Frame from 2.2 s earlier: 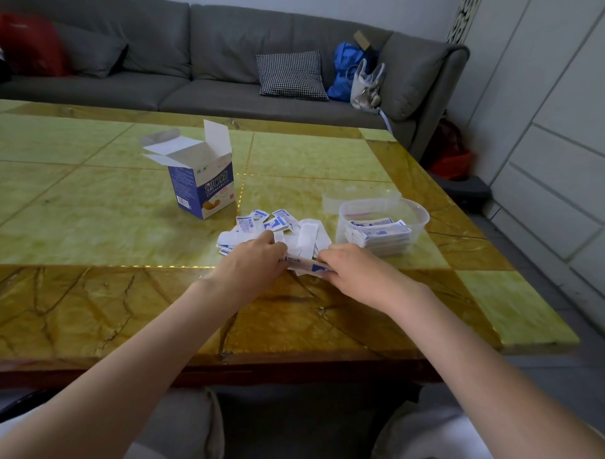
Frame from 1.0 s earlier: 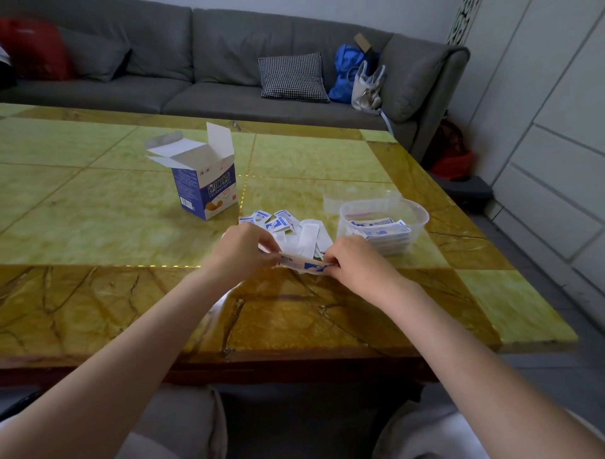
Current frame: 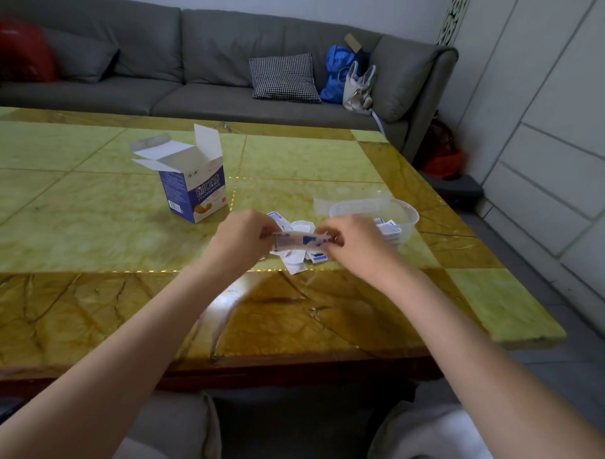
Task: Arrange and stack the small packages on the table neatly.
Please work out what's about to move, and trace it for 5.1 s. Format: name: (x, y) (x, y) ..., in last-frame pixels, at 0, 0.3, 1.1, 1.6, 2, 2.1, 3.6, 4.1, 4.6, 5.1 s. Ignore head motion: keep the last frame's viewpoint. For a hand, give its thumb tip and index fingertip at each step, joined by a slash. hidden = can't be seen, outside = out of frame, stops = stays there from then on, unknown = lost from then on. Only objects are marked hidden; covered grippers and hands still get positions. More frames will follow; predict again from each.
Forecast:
bunch of blue and white bandage packets: (302, 241) (358, 191) (368, 221) (372, 222) (365, 223) (364, 223) hidden hidden hidden hidden
bunch of blue and white bandage packets: hidden hidden hidden hidden hidden hidden (295, 231) (271, 235) (284, 228) (292, 233)
left hand: (269, 236)/(279, 233) (335, 191)/(332, 185) (362, 223)/(348, 220) (362, 217)/(359, 216) (345, 203)/(340, 211) (340, 204)/(336, 216) (240, 230)/(240, 235) (253, 226)/(253, 226) (282, 229)/(279, 225) (286, 232)/(297, 240)
right hand: (324, 240)/(312, 231) (372, 187)/(385, 175) (382, 211)/(379, 212) (389, 204)/(386, 207) (385, 223)/(381, 213) (386, 221)/(381, 215) (296, 239)/(288, 227) (281, 238)/(285, 236) (291, 221)/(292, 225) (289, 218)/(289, 214)

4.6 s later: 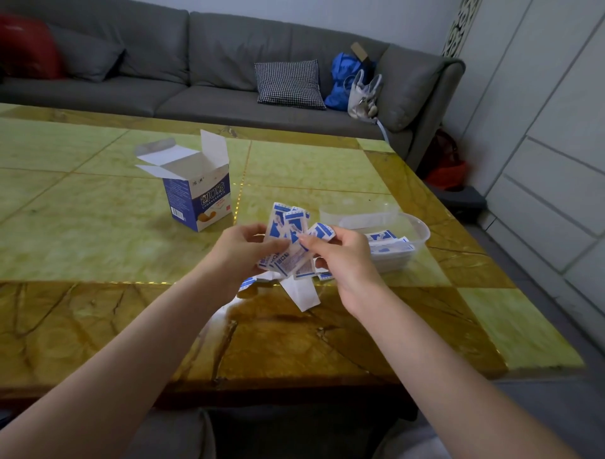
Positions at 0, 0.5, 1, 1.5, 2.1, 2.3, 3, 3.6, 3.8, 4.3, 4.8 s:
bunch of blue and white bandage packets: (292, 242) (301, 247) (287, 265) (287, 272) (300, 259) (298, 253) (284, 275) (299, 277) (303, 279) (301, 275) (363, 209)
left hand: (290, 243)/(288, 238) (295, 246)/(306, 255) (243, 274)/(263, 252) (245, 279)/(271, 262) (250, 267)/(251, 263) (236, 226)/(238, 228) (276, 275)/(274, 270) (284, 278)/(286, 267) (279, 265)/(279, 262) (273, 260)/(281, 252) (341, 207)/(337, 206)
right hand: (300, 235)/(301, 239) (298, 231)/(298, 227) (296, 268)/(289, 269) (297, 273)/(288, 270) (295, 257)/(289, 247) (293, 251)/(287, 239) (303, 277)/(288, 256) (322, 276)/(316, 279) (328, 274)/(320, 279) (322, 272)/(308, 272) (387, 193)/(383, 192)

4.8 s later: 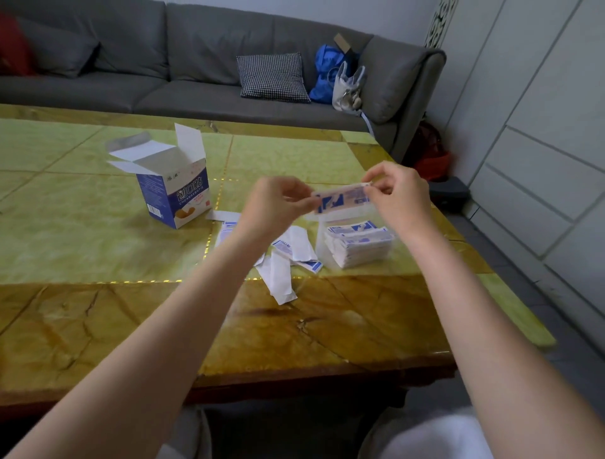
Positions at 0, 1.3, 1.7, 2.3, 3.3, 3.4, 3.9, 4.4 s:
bunch of blue and white bandage packets: (340, 199) (352, 227) stops
bunch of blue and white bandage packets: hidden hidden hidden (250, 254) (267, 215) (264, 214) (267, 207) (276, 265)
left hand: (318, 197)/(315, 197) (316, 192)/(314, 200) (256, 257)/(231, 229) (232, 253)/(222, 208) (243, 225)/(246, 225) (241, 222)/(246, 223) (261, 232)/(261, 231) (247, 262)/(233, 254)
right hand: (365, 182)/(361, 181) (359, 183)/(349, 191) (248, 287)/(254, 243) (246, 250)/(257, 236) (256, 218)/(265, 205) (256, 221)/(262, 219) (268, 203)/(274, 198) (286, 262)/(281, 263)

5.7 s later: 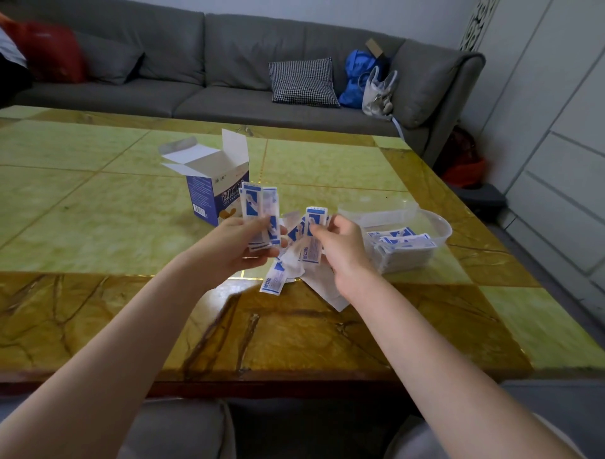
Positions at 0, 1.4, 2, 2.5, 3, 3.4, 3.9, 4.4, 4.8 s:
bunch of blue and white bandage packets: (313, 235) (293, 234) (303, 251) (316, 279) (321, 272) (322, 272) (325, 273) (390, 199) (392, 229)
left hand: (272, 219)/(283, 231) (288, 237)/(291, 249) (292, 263)/(292, 251) (302, 275)/(300, 263) (298, 262)/(302, 248) (299, 261)/(307, 245) (299, 263)/(303, 261) (370, 196)/(364, 192) (366, 214)/(370, 212)
right hand: (312, 223)/(308, 227) (296, 225)/(291, 219) (321, 243)/(302, 229) (332, 276)/(328, 271) (351, 273)/(335, 277) (349, 274)/(329, 271) (357, 279)/(341, 281) (410, 193)/(419, 185) (414, 220)/(411, 216)

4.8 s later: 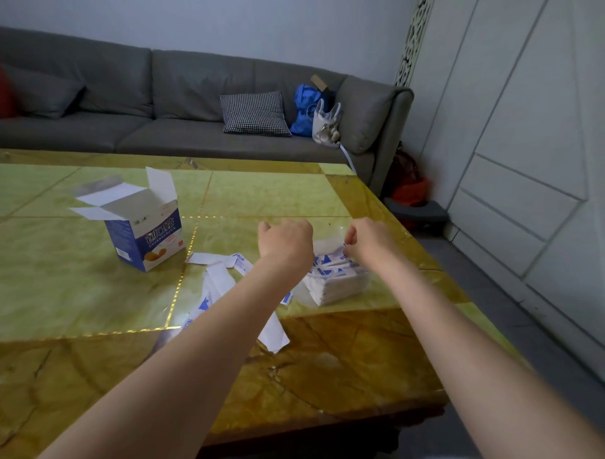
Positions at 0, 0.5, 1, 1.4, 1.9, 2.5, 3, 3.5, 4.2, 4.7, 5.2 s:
bunch of blue and white bandage packets: hidden hidden hidden (261, 327) (242, 315) (262, 292) (243, 283) (231, 308) (244, 308) (243, 323) (261, 324)
left hand: (300, 246)/(304, 243) (300, 253)/(303, 255) (299, 243)/(303, 242) (230, 290)/(250, 271) (230, 291)/(231, 276) (186, 272)/(191, 267) (221, 275)/(223, 279) (200, 308)/(171, 319) (239, 317)/(245, 300) (236, 314)/(233, 309) (238, 316)/(235, 308)
right hand: (348, 247)/(345, 243) (360, 246)/(351, 247) (363, 244)/(358, 252) (263, 282)/(256, 279) (245, 322)/(242, 297) (265, 286)/(262, 266) (249, 287)/(242, 274) (260, 289)/(239, 286) (245, 295)/(239, 292) (265, 308)/(248, 297) (299, 322)/(284, 321)

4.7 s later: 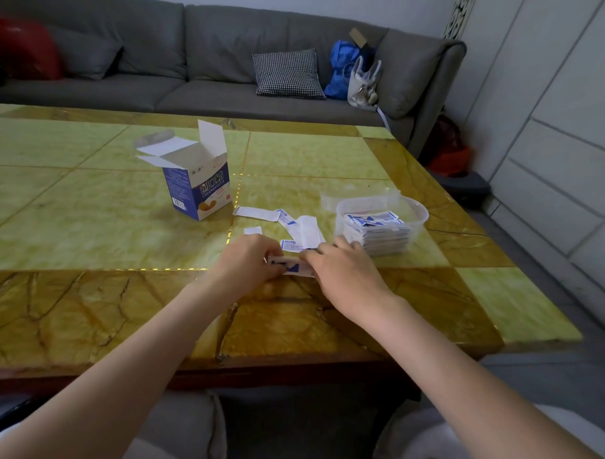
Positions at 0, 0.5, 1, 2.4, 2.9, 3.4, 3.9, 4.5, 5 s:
bunch of blue and white bandage packets: (293, 267) (309, 269) (308, 263) (377, 205) (383, 219) (383, 216) (375, 216) stops
bunch of blue and white bandage packets: (304, 235) (304, 235) (304, 235) (304, 235) (304, 235) (304, 235) (304, 235) (276, 238) (281, 249)
left hand: (285, 261)/(281, 257) (287, 262)/(283, 256) (287, 252)/(293, 236) (356, 197)/(358, 198) (378, 210)/(362, 228) (383, 189)/(349, 213) (332, 171)/(318, 188) (266, 241)/(270, 225) (275, 244)/(283, 235)
right hand: (313, 255)/(296, 246) (343, 271)/(329, 270) (334, 257)/(309, 250) (394, 196)/(396, 188) (400, 199)/(394, 200) (405, 208)/(395, 210) (369, 172)/(360, 180) (280, 252)/(284, 244) (285, 244)/(288, 235)

